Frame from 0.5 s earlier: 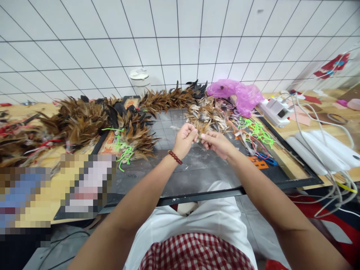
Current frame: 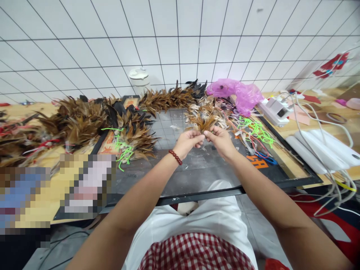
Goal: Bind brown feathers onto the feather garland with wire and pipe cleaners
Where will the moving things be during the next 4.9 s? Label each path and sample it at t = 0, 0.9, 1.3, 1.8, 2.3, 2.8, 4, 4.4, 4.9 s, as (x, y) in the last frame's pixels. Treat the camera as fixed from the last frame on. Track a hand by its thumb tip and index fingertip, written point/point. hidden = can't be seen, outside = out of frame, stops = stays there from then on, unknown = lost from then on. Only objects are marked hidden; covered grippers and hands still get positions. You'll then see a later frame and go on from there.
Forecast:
brown feather bundle with green tie: (202, 126) (204, 130) (163, 131) (140, 144) stops
small bunch of brown and white feathers: hidden hidden hidden hidden hidden (191, 133) (193, 129) (181, 130) (172, 127)
left hand: (206, 135)/(201, 136) (199, 138)/(198, 138) unknown
right hand: (203, 131)/(208, 135) (201, 134)/(203, 131) (159, 133)/(160, 129) (139, 147)/(140, 146) (143, 151)/(141, 156) (204, 121)/(201, 119) (191, 128)/(195, 127) (198, 129)/(198, 127) (201, 127)/(199, 121)

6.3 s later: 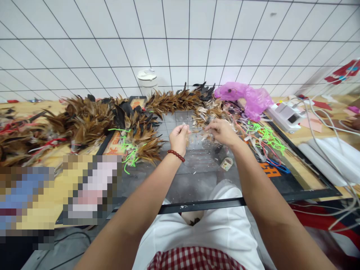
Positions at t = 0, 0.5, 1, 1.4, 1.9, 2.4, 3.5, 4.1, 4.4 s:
small bunch of brown and white feathers: (187, 130) (194, 133) (189, 134) (187, 134) (192, 137) (192, 136) (196, 136) stops
left hand: (188, 125)/(188, 128) (194, 126)/(193, 128) (189, 124)/(188, 128) (186, 124)/(187, 128) (194, 126)/(193, 130) (195, 127)/(193, 129) (200, 129)/(198, 133) (203, 130)/(202, 131) (200, 129)/(199, 132)
right hand: (210, 132)/(205, 131) (197, 128)/(200, 128) (206, 129)/(205, 126) (204, 133)/(201, 133) (204, 121)/(205, 123) (194, 133)/(191, 133) (199, 126)/(198, 126) (198, 128)/(201, 131) (207, 131)/(208, 132)

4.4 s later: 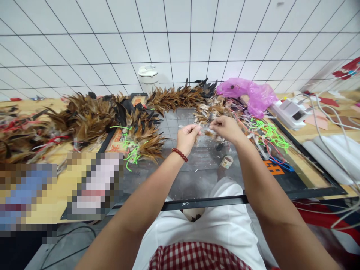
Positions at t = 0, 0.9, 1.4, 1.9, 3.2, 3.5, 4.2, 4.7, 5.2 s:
small bunch of brown and white feathers: (197, 134) (198, 136) (196, 134) (191, 128) (195, 130) (197, 129) (195, 129) (195, 131) (201, 132)
left hand: (202, 126)/(201, 129) (204, 127)/(202, 131) (200, 126)/(199, 131) (192, 122)/(191, 123) (197, 123)/(196, 127) (198, 123)/(196, 129) (197, 122)/(195, 126) (201, 122)/(199, 128) (205, 127)/(204, 128)
right hand: (209, 128)/(210, 130) (205, 122)/(208, 123) (206, 129)/(199, 128) (199, 121)/(204, 128) unknown

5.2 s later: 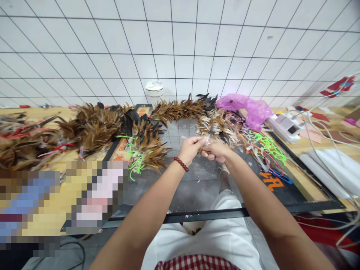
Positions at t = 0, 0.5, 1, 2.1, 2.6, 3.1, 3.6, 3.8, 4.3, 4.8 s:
small bunch of brown and white feathers: (204, 143) (200, 144) (195, 144) (199, 143) (198, 144) (203, 137) (200, 142) (194, 141) stops
left hand: (207, 139)/(206, 139) (203, 142)/(205, 143) (197, 136)/(195, 140) (204, 138)/(201, 144) (203, 138)/(201, 144) (202, 136)/(205, 136) (201, 140)/(200, 147) (198, 135)/(197, 141) (195, 135)/(194, 139) (195, 134)/(195, 139)
right hand: (198, 148)/(200, 148) (196, 148)/(200, 147) (202, 138)/(201, 137) (204, 138)/(202, 136) (208, 133)/(209, 136) (206, 134)/(206, 137) (201, 137)/(201, 138) (212, 137)/(211, 136) (219, 134)/(217, 133) (214, 139)/(213, 137)

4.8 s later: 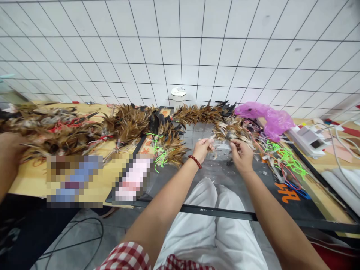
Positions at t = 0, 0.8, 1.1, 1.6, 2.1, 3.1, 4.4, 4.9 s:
small bunch of brown and white feathers: (211, 143) (214, 144) (214, 145) (217, 146) (220, 148) (222, 142) (198, 133) (201, 136)
left hand: (214, 138)/(213, 142) (216, 141)/(218, 146) (215, 140)/(216, 145) (219, 145)/(219, 149) (220, 149)/(219, 155) (220, 145)/(225, 139) (196, 129)/(199, 131) (201, 132)/(203, 135)
right hand: (232, 145)/(231, 142) (227, 148)/(225, 146) (227, 146)/(226, 143) (223, 147)/(221, 142) (222, 147)/(221, 149) (226, 143)/(224, 145) (220, 145)/(213, 142) (210, 144)/(209, 146)

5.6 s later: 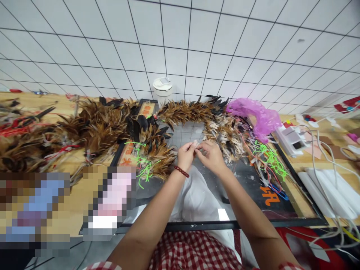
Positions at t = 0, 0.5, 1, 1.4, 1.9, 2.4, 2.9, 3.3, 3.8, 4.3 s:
small bunch of brown and white feathers: (195, 146) (199, 149) (203, 151) (197, 147) (197, 146) (197, 147) (206, 152) (201, 148) (195, 147) (203, 151)
left hand: (198, 142)/(198, 145) (202, 144)/(202, 149) (206, 149)/(203, 156) (201, 144)/(200, 149) (200, 143)/(199, 146) (201, 143)/(200, 148) (210, 151)/(206, 156) (205, 146)/(204, 151) (200, 142)/(199, 147) (208, 148)/(206, 150)
right hand: (198, 150)/(196, 150) (202, 145)/(201, 147) (204, 148)/(203, 148) (206, 146)/(208, 147) (203, 150)/(203, 152) (201, 148)/(201, 149) (206, 147)/(206, 149) (214, 139)/(214, 138) (220, 142)/(219, 142) (209, 148)/(207, 145)

